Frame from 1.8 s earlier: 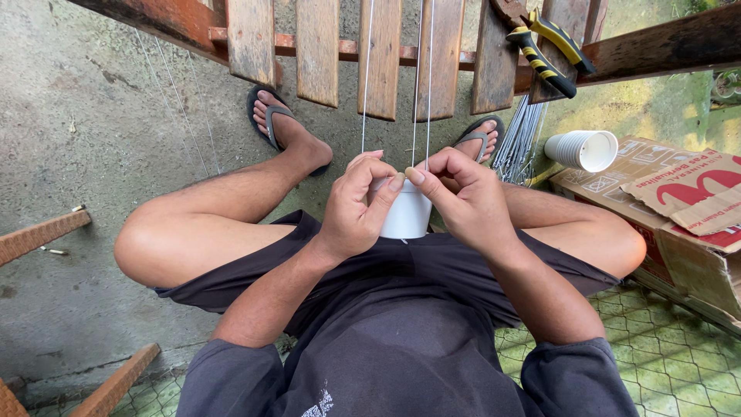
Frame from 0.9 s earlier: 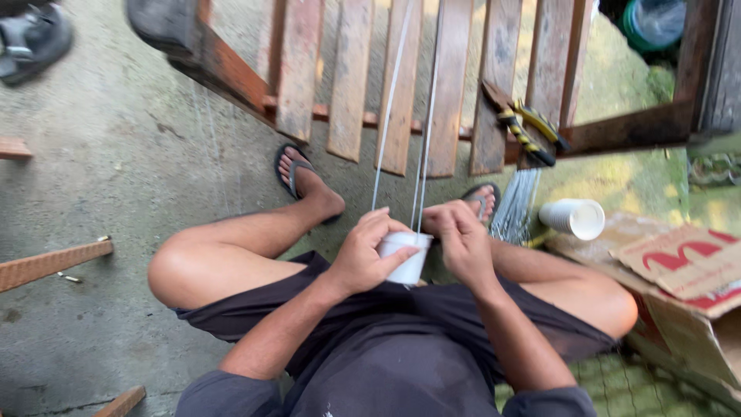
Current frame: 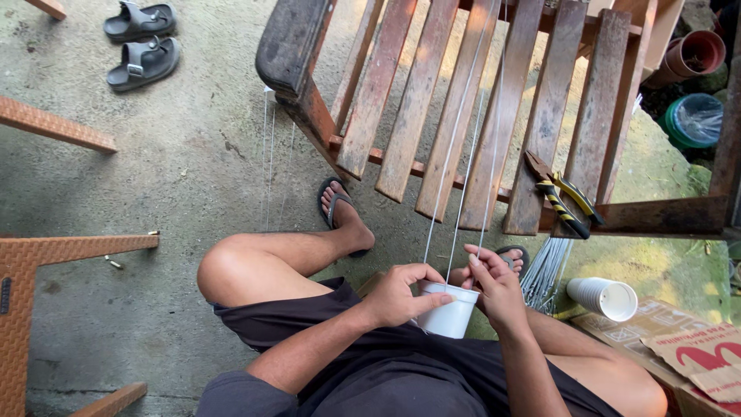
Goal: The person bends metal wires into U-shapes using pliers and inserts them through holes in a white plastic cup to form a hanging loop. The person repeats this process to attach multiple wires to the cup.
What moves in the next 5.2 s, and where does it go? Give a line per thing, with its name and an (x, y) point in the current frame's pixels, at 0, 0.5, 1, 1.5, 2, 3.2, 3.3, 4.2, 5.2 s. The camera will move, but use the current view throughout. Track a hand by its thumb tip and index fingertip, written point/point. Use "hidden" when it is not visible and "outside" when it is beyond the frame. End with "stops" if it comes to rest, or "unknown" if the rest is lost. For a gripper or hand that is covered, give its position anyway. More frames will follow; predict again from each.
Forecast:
white plastic cup with wires: (447, 310) (445, 317) (439, 321) (432, 319) (427, 328) (415, 348) (414, 349) (413, 355) (414, 365)
yellow and black pliers: (558, 192) (558, 192) (558, 192) (552, 186) (547, 247) (465, 323) (464, 324) (458, 331) (470, 349)
left hand: (446, 301)/(443, 288) (445, 306)/(444, 300) (438, 308)/(438, 304) (433, 305)/(436, 301) (429, 314)/(430, 311) (410, 345)/(419, 331) (410, 348)/(419, 334) (416, 342)/(413, 339) (419, 349)/(425, 350)
right hand: (474, 260)/(467, 248) (472, 269)/(464, 261) (537, 205)/(576, 186) (537, 197)/(569, 179) (533, 257)/(524, 255) (466, 356)/(472, 349) (465, 358)/(472, 352) (460, 363)/(467, 354) (507, 375)/(471, 355)

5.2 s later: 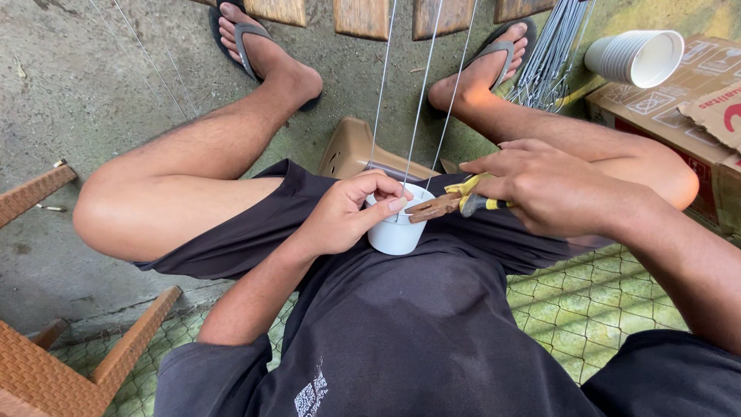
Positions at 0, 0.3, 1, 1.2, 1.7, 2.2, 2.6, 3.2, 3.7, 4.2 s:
white plastic cup with wires: (397, 222) (399, 222) (398, 223) (399, 223) (399, 222) (399, 221) (398, 219) (402, 212) (401, 193) (403, 199)
yellow and black pliers: (460, 200) (454, 201) (446, 201) (445, 203) (448, 204) (447, 201) (446, 201) (464, 183) (431, 71) outside
left hand: (399, 204)/(407, 200) (400, 202)/(407, 199) (400, 206)/(408, 195) (400, 206)/(407, 196) (399, 206)/(408, 198) (401, 203)/(411, 195) (401, 201)/(411, 192) (403, 196)/(410, 180) (404, 187)/(365, 125) (411, 209)/(384, 133)
right hand: (513, 198)/(466, 187) (512, 204)/(460, 192) (509, 211)/(456, 197) (506, 212)/(452, 200) (500, 210)/(455, 200) (503, 208)/(452, 196) (503, 209)/(454, 197) (530, 189)/(471, 176) (492, 93)/outside outside

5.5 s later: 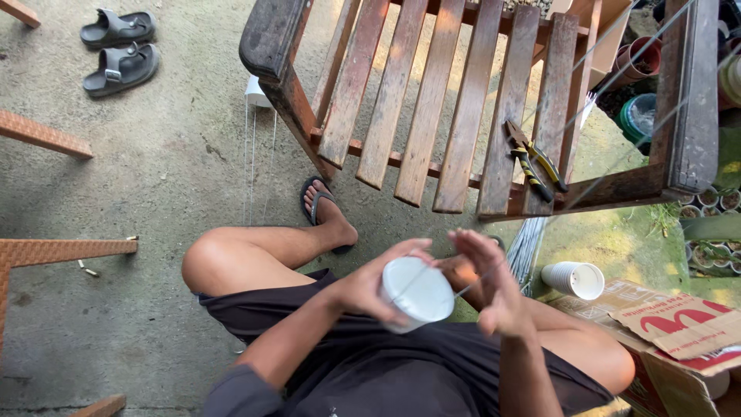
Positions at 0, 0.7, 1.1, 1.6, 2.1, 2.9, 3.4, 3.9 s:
white plastic cup with wires: (416, 294) (460, 200) (460, 222) (459, 232) (457, 230) (433, 216) (431, 207) (442, 218)
yellow and black pliers: (531, 159) (531, 159) (531, 159) (531, 159) (531, 159) (526, 152) (537, 149) (548, 195)
left hand: (400, 325)/(430, 243) (434, 242)/(453, 153) (454, 281)/(469, 183) (455, 289)/(464, 198) (453, 289)/(461, 193) (437, 265)/(439, 198) (434, 258)/(436, 186) (443, 275)/(445, 192)
right hand: (483, 322)/(472, 239) (434, 245)/(477, 174) (534, 211)/(519, 166) (481, 189)/(483, 191) (473, 178)/(479, 182) (506, 148)/(549, 124) (524, 151)/(549, 147) (555, 216)/(549, 206)

